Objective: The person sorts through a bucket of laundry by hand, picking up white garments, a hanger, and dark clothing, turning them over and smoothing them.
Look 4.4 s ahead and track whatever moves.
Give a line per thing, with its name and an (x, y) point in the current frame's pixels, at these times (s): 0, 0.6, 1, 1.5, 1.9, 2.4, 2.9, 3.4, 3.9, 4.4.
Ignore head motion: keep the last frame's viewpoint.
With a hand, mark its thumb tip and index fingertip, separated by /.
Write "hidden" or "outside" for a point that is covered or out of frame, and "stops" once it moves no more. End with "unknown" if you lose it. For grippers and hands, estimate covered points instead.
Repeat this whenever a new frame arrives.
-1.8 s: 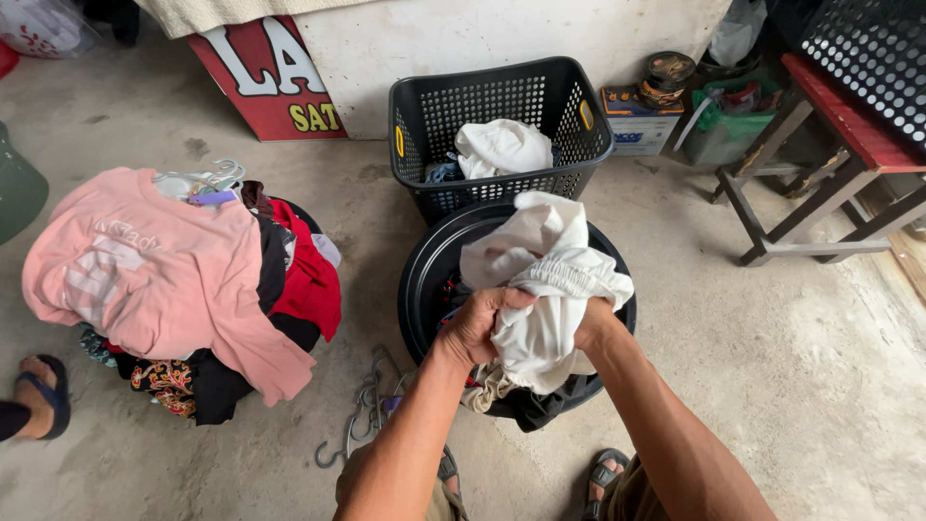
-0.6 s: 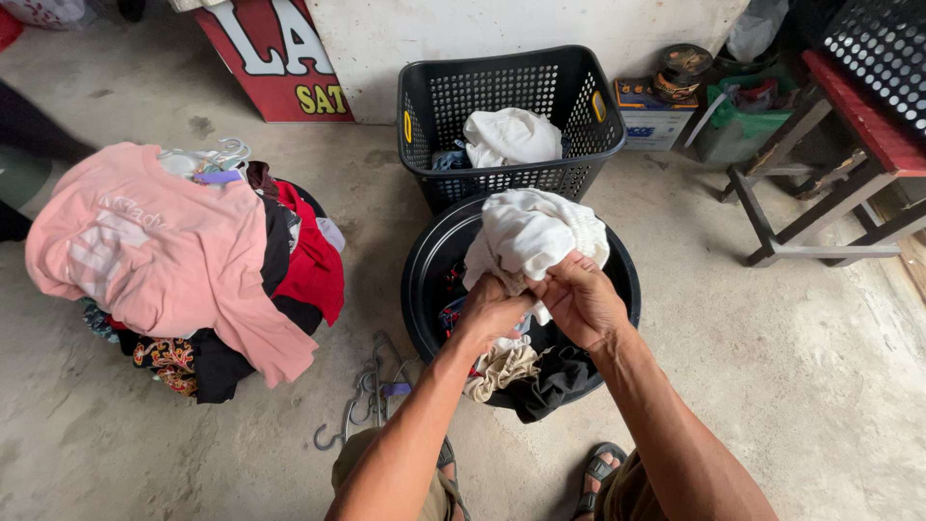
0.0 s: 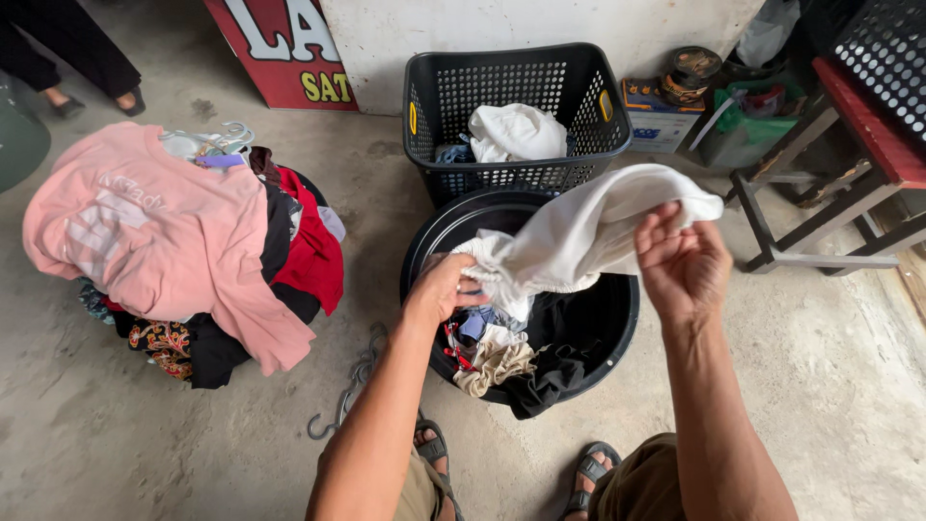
white elastic-waist shorts: (572, 239) (492, 299) (502, 292) (559, 282) (589, 263) (578, 321) (535, 254) (507, 250) (539, 279) (539, 307)
left hand: (468, 261)/(473, 261) (467, 226)/(491, 225) (459, 229)/(495, 228) (555, 314)/(583, 290) (582, 318)/(559, 293) (562, 334)/(594, 313) (414, 204)/(424, 195) (526, 243)/(524, 226) (495, 246)/(481, 254) (497, 261)/(480, 257)
right hand: (708, 208)/(693, 191) (547, 262)/(554, 252) (576, 261)/(578, 242) (534, 267)/(523, 262) (568, 242)/(555, 234) (534, 260)/(518, 254) (664, 222)/(651, 210) (500, 306)/(521, 280) (610, 237)/(617, 228) (573, 247)/(569, 243)

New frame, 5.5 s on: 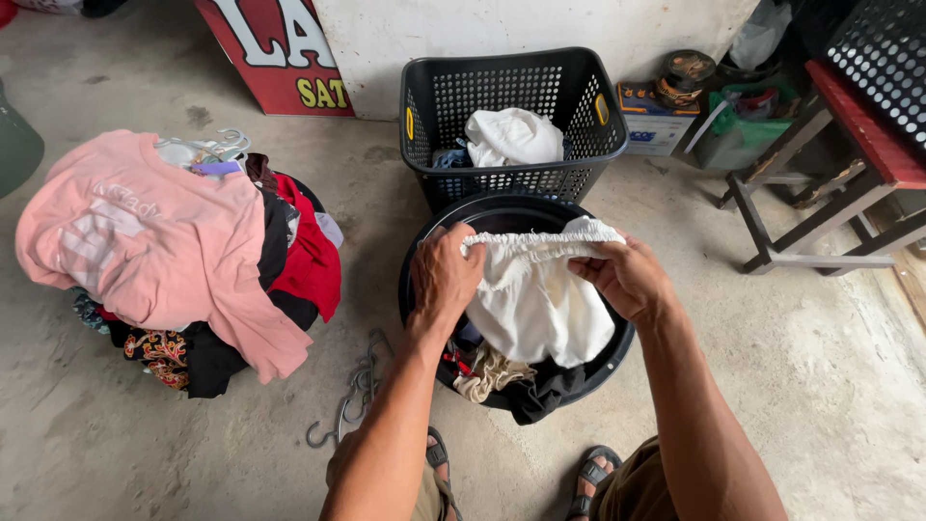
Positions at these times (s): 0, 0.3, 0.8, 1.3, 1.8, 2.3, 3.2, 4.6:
white elastic-waist shorts: (538, 289) (498, 252) (510, 275) (529, 262) (489, 139) stops
wire hanger with red clips: hidden hidden hidden hidden hidden hidden (541, 254) (526, 289)
blue-purple strappy garment: (469, 310) (469, 310) (469, 310) (469, 310) (469, 310) (469, 310) (496, 277) (484, 319)
beige garment: (491, 375) (491, 375) (491, 375) (491, 375) (491, 375) (491, 375) (570, 351) (568, 347)
small off-white garment: hidden hidden hidden hidden (498, 339) (505, 336) (521, 331) (528, 340)
small gray garment: hidden (507, 310) (507, 310) (507, 310) (507, 310) (507, 310) (524, 282) hidden
small lilac garment: (490, 259) (490, 259) (490, 259) (490, 259) (490, 259) (490, 259) (471, 238) hidden
left hand: (475, 247)/(468, 239) (536, 290)/(510, 230) (496, 240)/(493, 216) (514, 236)/(499, 210) (472, 223)/(452, 203) (465, 222)/(444, 204) (452, 245)/(443, 233) (489, 262)/(496, 271)
right hand: (589, 239)/(578, 235) (544, 273)/(528, 249) (515, 315)/(531, 238) (531, 223)/(527, 210) (497, 297)/(509, 292) (487, 311)/(482, 315) (570, 247)/(564, 252) (547, 280)/(541, 282)

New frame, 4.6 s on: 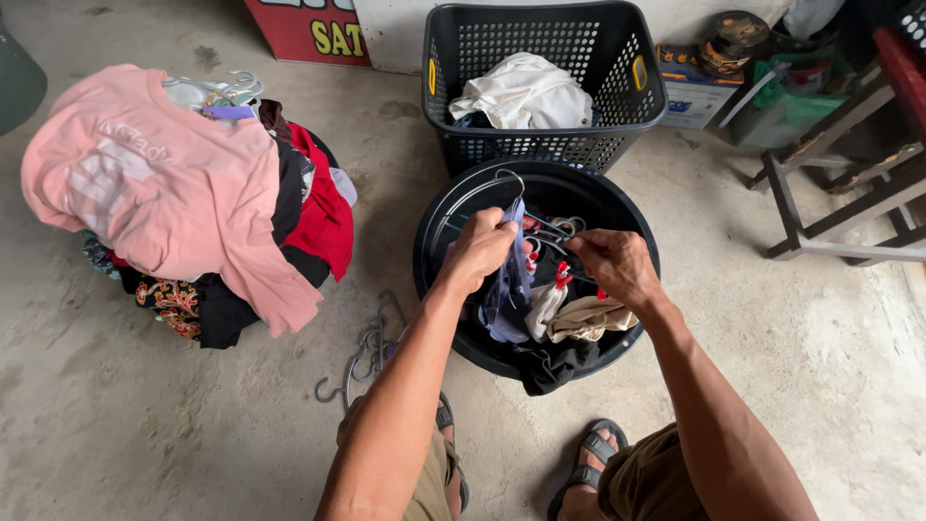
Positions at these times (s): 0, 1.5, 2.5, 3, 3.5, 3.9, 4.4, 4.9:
wire hanger with red clips: (550, 253) (567, 211) (618, 206) (620, 183) (567, 229) (558, 254) (556, 238) (542, 253)
blue-purple strappy garment: (506, 282) (492, 296) (485, 293) (541, 195) (589, 29) (520, 115) stops
beige garment: (590, 317) (597, 315) (588, 319) (585, 307) (575, 320) (572, 328) (545, 329) (541, 317)
small off-white garment: (544, 307) (551, 292) (566, 271) (563, 255) (538, 276) (543, 284) (550, 294) (555, 299)
small gray garment: hidden (533, 258) (573, 236) (583, 204) (552, 235) (542, 237) (531, 240) (519, 242)
small lilac garment: hidden (489, 196) (577, 186) (592, 133) (559, 198) (555, 212) (549, 212) (542, 218)
left hand: (514, 222)/(520, 232) (498, 248)/(489, 249) (491, 230)/(482, 228) (527, 67)/(530, 73) outside (570, 294)/(551, 280) (549, 300)/(530, 294) (531, 279)/(525, 271)
right hand: (574, 245)/(567, 247) (612, 209)/(605, 216) (631, 218)/(639, 201) (637, 191)/(642, 174) (596, 232)/(590, 224) (562, 237)/(554, 228) (544, 244)/(545, 232) (545, 244)/(539, 245)

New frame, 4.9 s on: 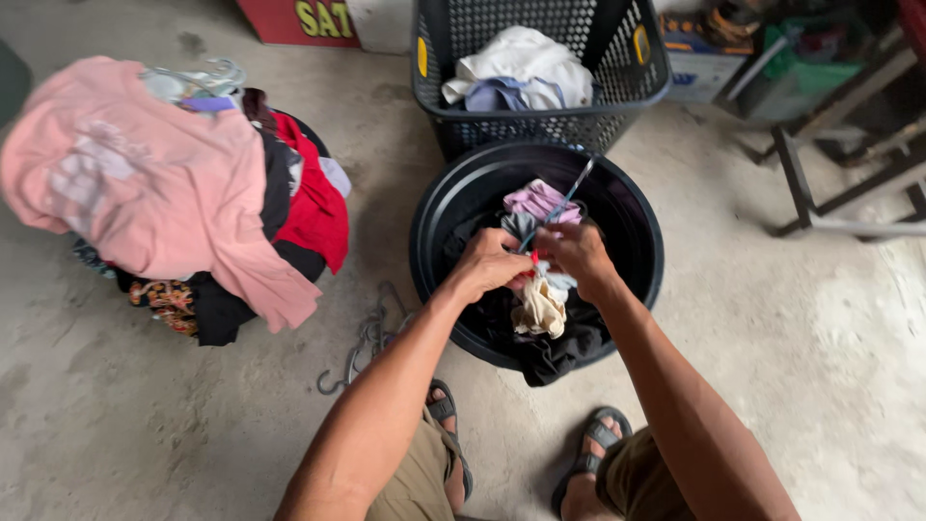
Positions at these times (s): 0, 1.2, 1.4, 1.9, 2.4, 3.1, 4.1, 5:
wire hanger with red clips: (541, 239) (513, 252) (515, 251) (523, 238) (522, 239) (517, 258) (526, 267) (509, 266)
beige garment: (540, 304) (544, 315) (548, 312) (557, 302) (577, 299) (591, 92) (518, 89) (518, 89)
small off-white garment: (557, 285) (523, 295) (524, 293) (527, 275) (531, 272) (548, 287) (550, 299) (534, 282)
small gray garment: (518, 227) (521, 229) (521, 227) (538, 244) (556, 261) (578, 269) (586, 261) hidden
left hand: (529, 265)/(524, 257) (506, 237)/(496, 259) (507, 231)/(493, 243) (521, 252)/(523, 228) (500, 246)/(505, 239) (486, 283)/(495, 275) (522, 313)/(510, 295) (498, 240)/(516, 262)
right hand: (544, 230)/(539, 230) (524, 272)/(526, 283) (527, 262)/(522, 265) (541, 244)/(540, 267) (576, 242)/(579, 257) (613, 108)/(659, 43) (531, 286)/(543, 265) (530, 259)/(528, 244)

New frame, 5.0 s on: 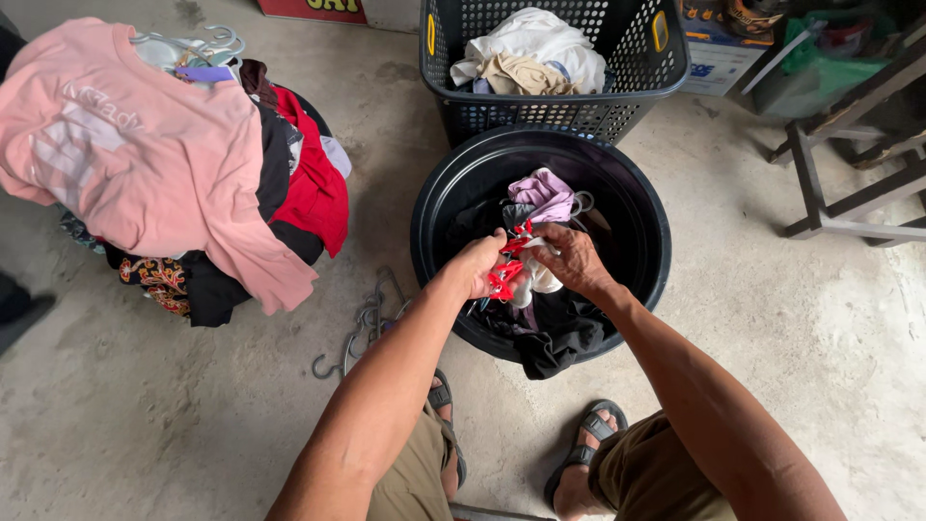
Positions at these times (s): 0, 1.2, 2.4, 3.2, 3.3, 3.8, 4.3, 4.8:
wire hanger with red clips: (509, 258) (503, 243) (535, 201) (512, 261) (511, 260) (499, 259) (489, 268) (518, 245)
small off-white garment: (535, 275) (532, 296) (593, 70) (593, 70) (593, 70) (593, 70) hidden hidden
small gray garment: hidden (531, 233) (539, 242) (544, 283) (540, 285) (561, 290) (587, 103) (565, 76)
black sock: hidden (535, 211) (586, 162) (563, 208) (560, 212) (549, 234) (557, 223) (565, 211)
small lilac garment: (541, 195) (545, 189) (516, 171) (577, 215) (576, 215) (571, 219) (569, 227) (561, 168)
left hand: (499, 231)/(517, 254) (505, 219)/(501, 238) (532, 197)/(530, 212) (533, 228)/(529, 236) (527, 230)/(523, 239) (517, 230)/(506, 244) (509, 224)/(495, 229) (519, 212)/(529, 227)
right hand: (532, 252)/(530, 236) (530, 268)/(528, 258) (559, 235)/(568, 201) (538, 244)/(544, 226) (532, 252)/(539, 228) (566, 256)/(572, 253) outside (552, 227)/(570, 184)

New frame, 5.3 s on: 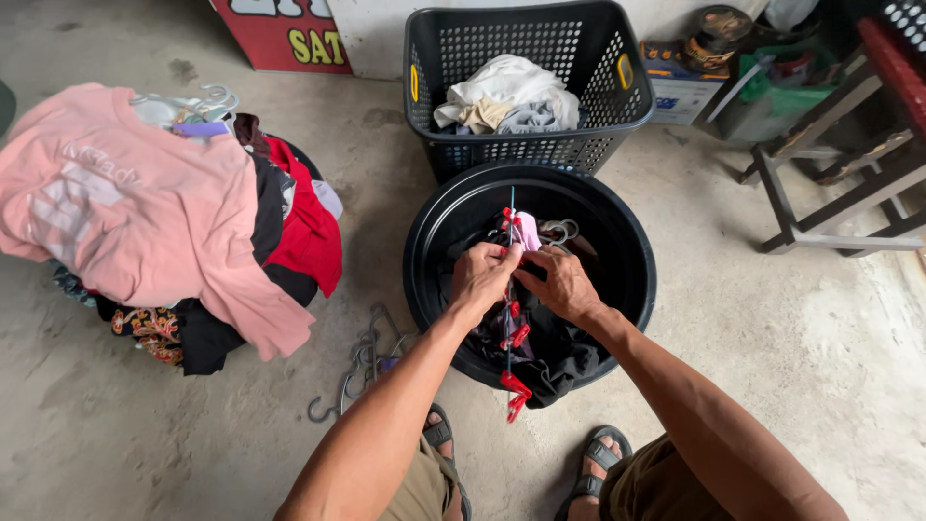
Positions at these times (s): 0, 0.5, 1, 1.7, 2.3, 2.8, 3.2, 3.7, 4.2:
wire hanger with red clips: (512, 297) (485, 310) (482, 300) (476, 310) (472, 314) (463, 314) (464, 310) (460, 318) (466, 273)
black sock: (532, 272) (529, 292) (544, 296) (594, 242) (604, 250) (613, 243) (618, 234) (585, 272) (536, 95)
small lilac garment: (522, 230) (499, 247) (525, 243) (503, 258) (512, 268) (510, 267) (508, 263) (506, 270) (482, 216)
left hand: (521, 245)/(511, 256) (510, 249)/(501, 258) (498, 241)/(494, 253) (490, 241)/(487, 256) (490, 244)/(486, 256) (483, 243)/(470, 257) (485, 240)/(471, 252) (480, 240)/(465, 254) (469, 215)/(462, 216)
right hand: (517, 274)/(522, 257) (521, 293)/(519, 273) (544, 279)/(541, 271) (628, 228)/(606, 211) (634, 224)/(615, 228) (638, 220)/(624, 227) (648, 200)/(626, 207) (595, 239)/(595, 245) (547, 213)/(548, 208)

